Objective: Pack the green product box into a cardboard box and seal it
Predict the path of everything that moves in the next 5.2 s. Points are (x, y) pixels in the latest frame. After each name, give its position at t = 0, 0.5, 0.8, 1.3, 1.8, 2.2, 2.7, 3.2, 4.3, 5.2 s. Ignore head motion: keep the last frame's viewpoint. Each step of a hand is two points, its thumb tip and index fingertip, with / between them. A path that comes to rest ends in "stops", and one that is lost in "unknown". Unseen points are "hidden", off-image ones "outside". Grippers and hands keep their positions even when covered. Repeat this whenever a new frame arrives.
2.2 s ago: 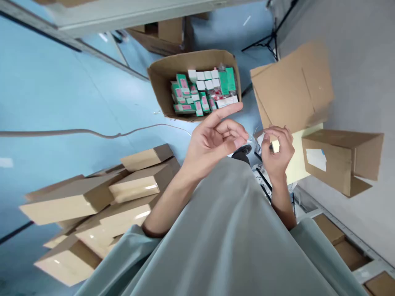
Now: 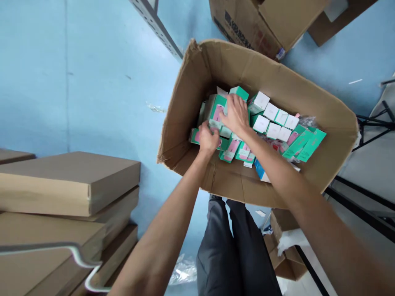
green product box with pink picture: (215, 111) (215, 114) (210, 113) (264, 248) hidden hidden hidden outside outside hidden
left hand: (219, 130)/(212, 122) (217, 120)/(213, 118) unknown
right hand: (221, 111)/(223, 99) (210, 102)/(214, 97) (206, 104)/(206, 93) unknown

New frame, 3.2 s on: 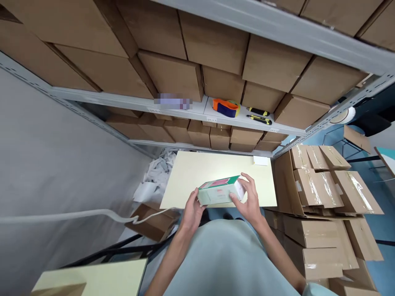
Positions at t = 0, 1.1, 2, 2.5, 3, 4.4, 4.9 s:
green product box with pink picture: (220, 191) (223, 165) (233, 172) (224, 172) (223, 171) (219, 172) (220, 167)
left hand: (198, 188)/(205, 187) (209, 182)/(219, 186) (221, 186)/(225, 181) (220, 189)/(219, 179) (215, 187)/(215, 174) (211, 189)/(218, 183) (215, 186)/(213, 184)
right hand: (232, 194)/(237, 182) (235, 154)/(234, 151) (240, 158)/(235, 154) (229, 155)/(231, 154) (224, 160)/(231, 153) (228, 156)/(228, 151) (224, 155)/(230, 152)

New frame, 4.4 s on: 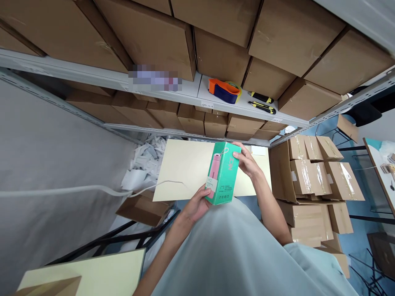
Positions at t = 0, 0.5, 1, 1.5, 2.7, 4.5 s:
green product box with pink picture: (223, 173) (223, 165) (208, 183) (190, 172) (165, 155) outside
left hand: (213, 188)/(219, 179) (216, 183)/(212, 179) (189, 167)/(204, 170) (149, 171)/(171, 166) (171, 172)/(172, 170) unknown
right hand: (232, 152)/(230, 145) (226, 150)/(231, 145) (212, 205)/(209, 194) (222, 189)/(226, 180) (178, 146)/(178, 143) outside

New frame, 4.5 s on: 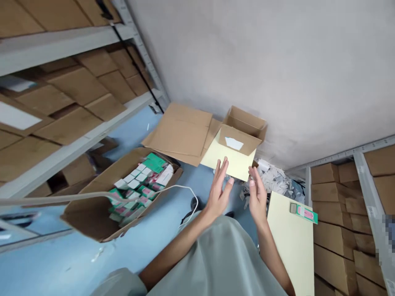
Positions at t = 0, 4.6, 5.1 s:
brown cardboard shipping box: (181, 132) (294, 186) (354, 279)
left hand: (231, 179)/(228, 160) (248, 206)/(241, 201) (310, 232)/(308, 217)
right hand: (251, 182)/(252, 168) outside outside

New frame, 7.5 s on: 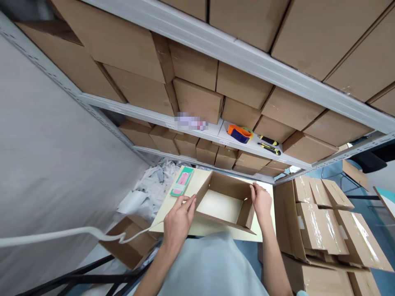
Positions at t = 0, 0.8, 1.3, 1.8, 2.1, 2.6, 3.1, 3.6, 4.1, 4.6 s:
brown cardboard shipping box: (223, 202) (232, 200) (235, 197) (234, 197) (234, 197) (234, 199) (233, 200) (229, 198) (221, 198) (221, 198)
left hand: (194, 200)/(198, 197) (218, 214)/(215, 202) (224, 200)/(216, 178) (213, 196)/(213, 195) (213, 195)/(211, 191) (210, 197)/(209, 191) (211, 197)/(210, 191) (211, 193)/(215, 189) (229, 147)/(233, 146) (226, 163)/(231, 162)
right hand: (252, 186)/(252, 185) (252, 201)/(257, 187) (256, 200)/(268, 188) (257, 201)/(255, 203) (256, 201)/(255, 201) (257, 201)/(254, 203) (254, 202)/(254, 202) (255, 197)/(255, 195) (237, 137)/(240, 133) (236, 139)/(237, 135)

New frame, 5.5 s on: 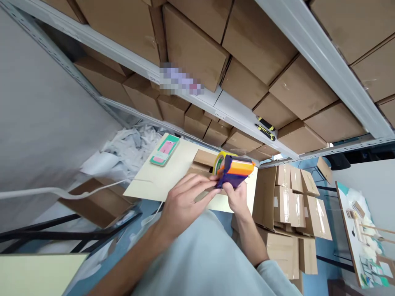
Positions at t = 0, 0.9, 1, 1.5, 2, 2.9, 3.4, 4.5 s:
brown cardboard shipping box: (207, 169) (207, 169) (207, 169) (207, 169) (207, 169) (213, 175) (216, 176) (210, 176)
orange and blue tape dispenser: (233, 169) (230, 186) (228, 189) (245, 187) (240, 173) (231, 177) (229, 178) (261, 190)
left hand: (214, 188)/(219, 185) (198, 191)/(206, 198) (196, 193)/(208, 200) (176, 168)/(172, 172) (186, 161)/(183, 166) (194, 166)/(190, 169) (196, 166)/(194, 165) (189, 167)/(186, 162)
right hand: (223, 184)/(215, 182) (232, 194)/(231, 200) (230, 197)/(230, 203) (242, 198)/(249, 198) (236, 177)/(241, 180) (227, 180)/(234, 184) (227, 184)/(235, 189) (264, 194)/(269, 197)

